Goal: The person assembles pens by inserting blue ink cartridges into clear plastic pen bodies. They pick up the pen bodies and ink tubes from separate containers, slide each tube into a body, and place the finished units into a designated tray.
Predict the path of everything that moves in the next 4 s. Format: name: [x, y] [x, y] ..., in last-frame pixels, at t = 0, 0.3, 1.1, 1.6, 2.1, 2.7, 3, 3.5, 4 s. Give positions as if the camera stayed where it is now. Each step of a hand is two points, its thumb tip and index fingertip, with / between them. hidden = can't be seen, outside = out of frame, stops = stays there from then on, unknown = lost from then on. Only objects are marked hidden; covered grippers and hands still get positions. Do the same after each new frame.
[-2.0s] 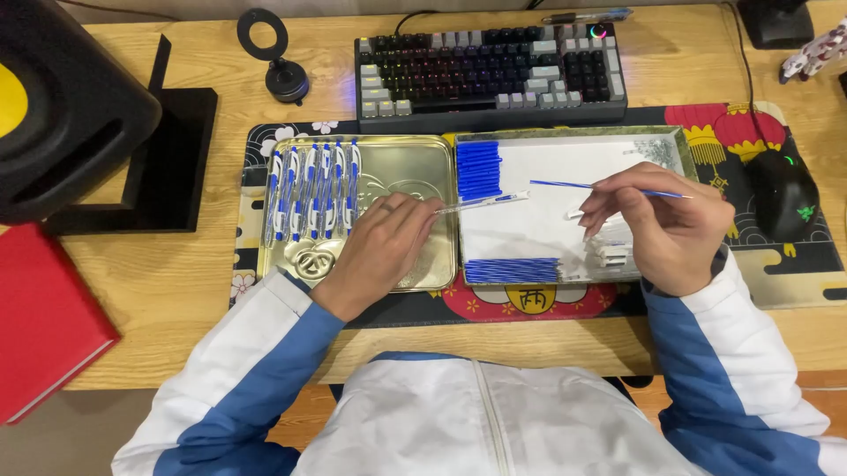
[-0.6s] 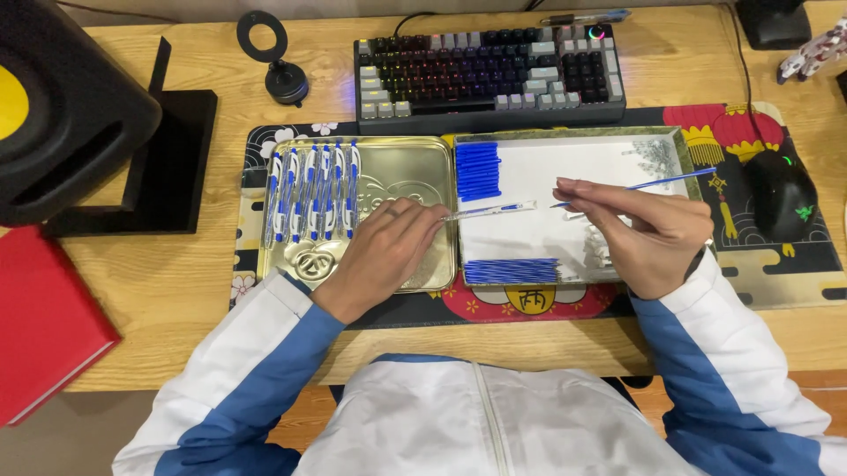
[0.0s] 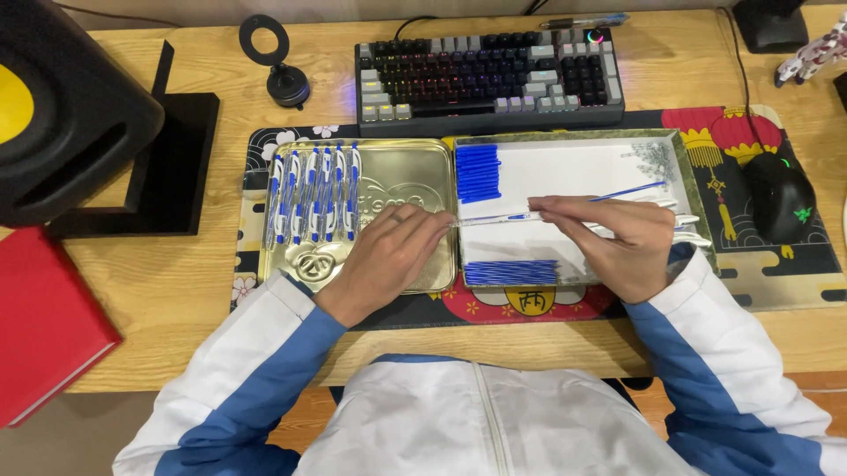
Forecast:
thin blue ink refill: [596, 200] [564, 214] hidden hidden hidden hidden hidden hidden hidden
short blue pen plunger: hidden hidden hidden hidden [505, 215] [529, 231] [543, 224] [556, 205] [562, 202]
right hand: [544, 213]/[541, 203] [527, 229]/[510, 216] [497, 255]/[487, 229] [496, 250]/[482, 222] [510, 239]/[504, 220] [523, 246]/[539, 231] [528, 224]/[531, 224] [542, 210]/[534, 204] [546, 210]/[546, 199]

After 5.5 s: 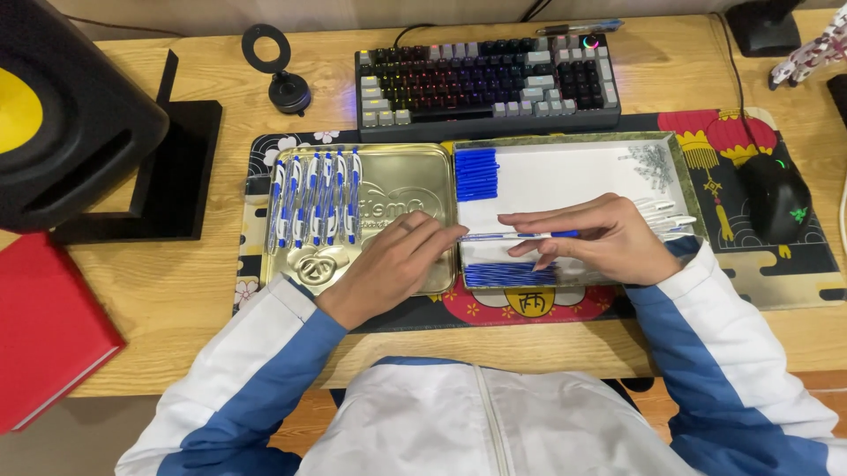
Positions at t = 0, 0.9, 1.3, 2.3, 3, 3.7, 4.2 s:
clear pen barrel with white clip: [503, 237] [504, 251] [506, 241] [480, 216] [380, 190] [399, 229] [406, 217]
left hand: [443, 243]/[461, 233] [438, 246]/[466, 234] [443, 249]/[464, 233] [456, 248]/[471, 222] [387, 221]/[383, 189] [377, 213]/[391, 196] [422, 232]/[413, 220]
right hand: [535, 253]/[516, 232] [548, 259]/[501, 250] [533, 255]/[507, 242] [515, 247]/[502, 196] [525, 233]/[506, 217] [524, 228]/[505, 222] [525, 230]/[505, 225]

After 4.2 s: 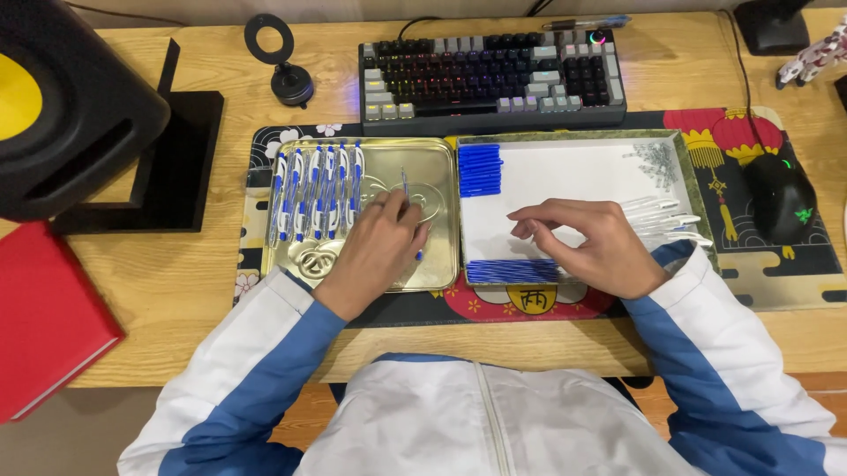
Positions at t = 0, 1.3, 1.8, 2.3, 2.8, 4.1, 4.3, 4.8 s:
clear pen barrel with white clip: [409, 212] [359, 170] hidden hidden hidden hidden hidden hidden
clear pen barrel with white clip: hidden [603, 212] [604, 207] [599, 205] [647, 154] [651, 160] [631, 165] [590, 181]
left hand: [424, 227]/[415, 215] [396, 203]/[381, 190] [392, 204]/[384, 186] [405, 205]/[402, 183] [415, 220]/[426, 184] [416, 227]/[427, 197] stops
right hand: [529, 226]/[509, 221] [609, 213]/[604, 196] [619, 209]/[609, 202] [616, 210]/[610, 199] [647, 181]/[656, 159] [659, 168]/[660, 162] [622, 174]/[636, 159] [594, 189]/[600, 181]

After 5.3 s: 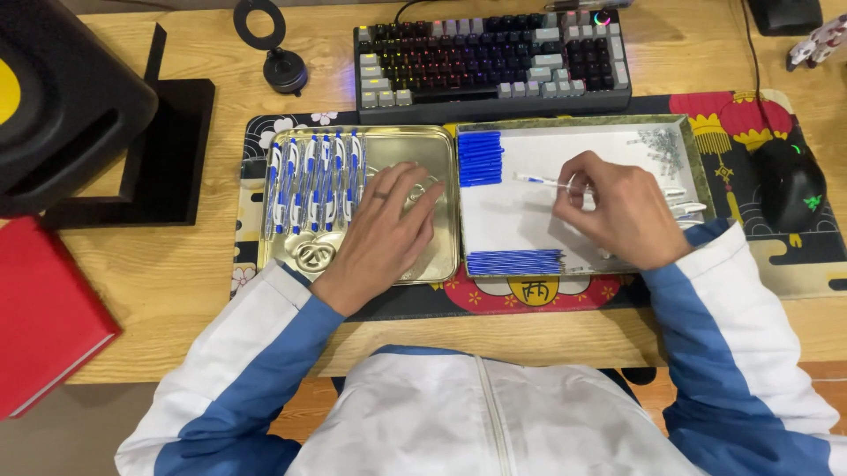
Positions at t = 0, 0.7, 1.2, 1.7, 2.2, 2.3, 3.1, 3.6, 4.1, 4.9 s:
clear pen barrel with white clip: [556, 184] [482, 220] [430, 188] [463, 232] [474, 241] [476, 240] [477, 242] [475, 250] [481, 258] [482, 242]
small metal spring: hidden hidden [512, 214] [494, 223] [481, 233] [483, 232] [480, 235] hidden hidden hidden
left hand: [425, 216]/[441, 190] [455, 228]/[470, 212] [386, 186]/[409, 149] [460, 244]/[463, 185] [466, 250]/[481, 199] [468, 252]/[483, 201] [469, 252]/[487, 204] [475, 258]/[496, 212] [473, 261]/[496, 217] [463, 253]/[489, 232]
right hand: [559, 192]/[564, 180] [507, 234]/[510, 225] [519, 220]/[513, 214] [517, 230]/[496, 226] [507, 246]/[486, 243] [510, 243]/[489, 241] [508, 248]/[488, 248] [507, 258]/[486, 256] [495, 262]/[486, 249] [515, 259]/[509, 252]

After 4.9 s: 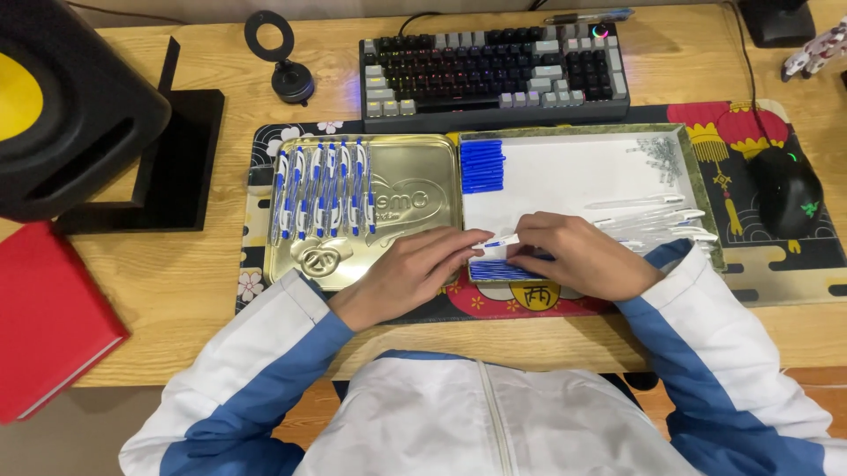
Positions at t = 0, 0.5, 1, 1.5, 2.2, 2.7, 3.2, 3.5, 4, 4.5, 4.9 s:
clear pen barrel with white clip: [484, 246] [467, 219] [465, 218] [467, 223] stops
thin blue ink refill: hidden [522, 217] [547, 210] [572, 190] [561, 209] [547, 211] hidden hidden hidden hidden hidden
left hand: [466, 257]/[491, 236] [454, 233]/[475, 210] [453, 231]/[473, 209] [456, 233]/[480, 213] stops
right hand: [517, 264]/[511, 257] [531, 227]/[522, 212] [543, 210]/[527, 204] [566, 194]/[568, 195] [567, 209]/[575, 207] [551, 214]/[559, 208] [498, 249]/[492, 218] [500, 241]/[489, 211] [499, 235]/[492, 205] [515, 227]/[506, 210] [519, 234]/[519, 228]

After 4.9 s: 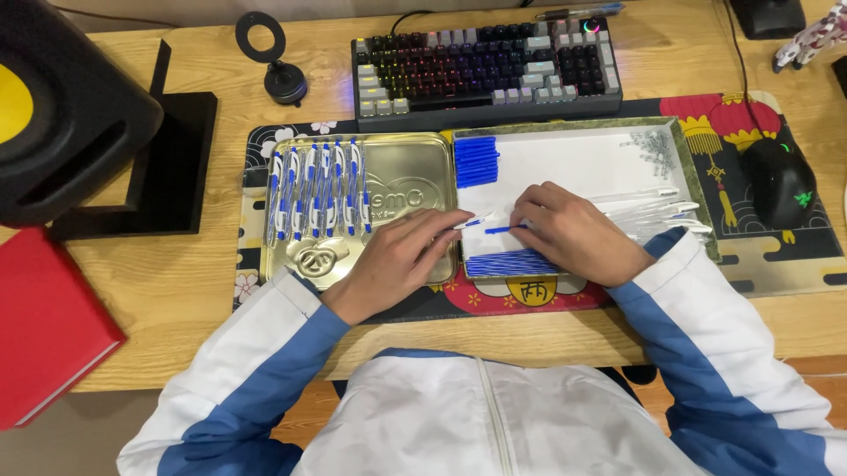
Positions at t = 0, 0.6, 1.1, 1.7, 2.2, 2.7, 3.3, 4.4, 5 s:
clear pen barrel with white clip: [463, 225] [464, 226] [460, 221] [461, 222] [461, 223] [462, 225] [467, 233] [471, 248] [450, 224]
short blue pen plunger: [507, 229] [520, 220] [534, 206] [534, 214] [524, 224] [522, 222] [521, 225] hidden hidden
left hand: [454, 235]/[476, 214] [454, 236]/[474, 216] [449, 232]/[469, 210] [450, 231]/[470, 212] [450, 233]/[470, 214] [453, 232]/[470, 214] [454, 238]/[477, 222] [457, 253]/[482, 238] [452, 233]/[464, 211]
right hand: [514, 231]/[514, 225] [522, 230]/[523, 218] [541, 213]/[531, 201] [530, 222]/[521, 209] [521, 231]/[508, 223] [518, 227]/[502, 217] [516, 233]/[499, 222] [515, 263]/[489, 244] [520, 230]/[495, 212]

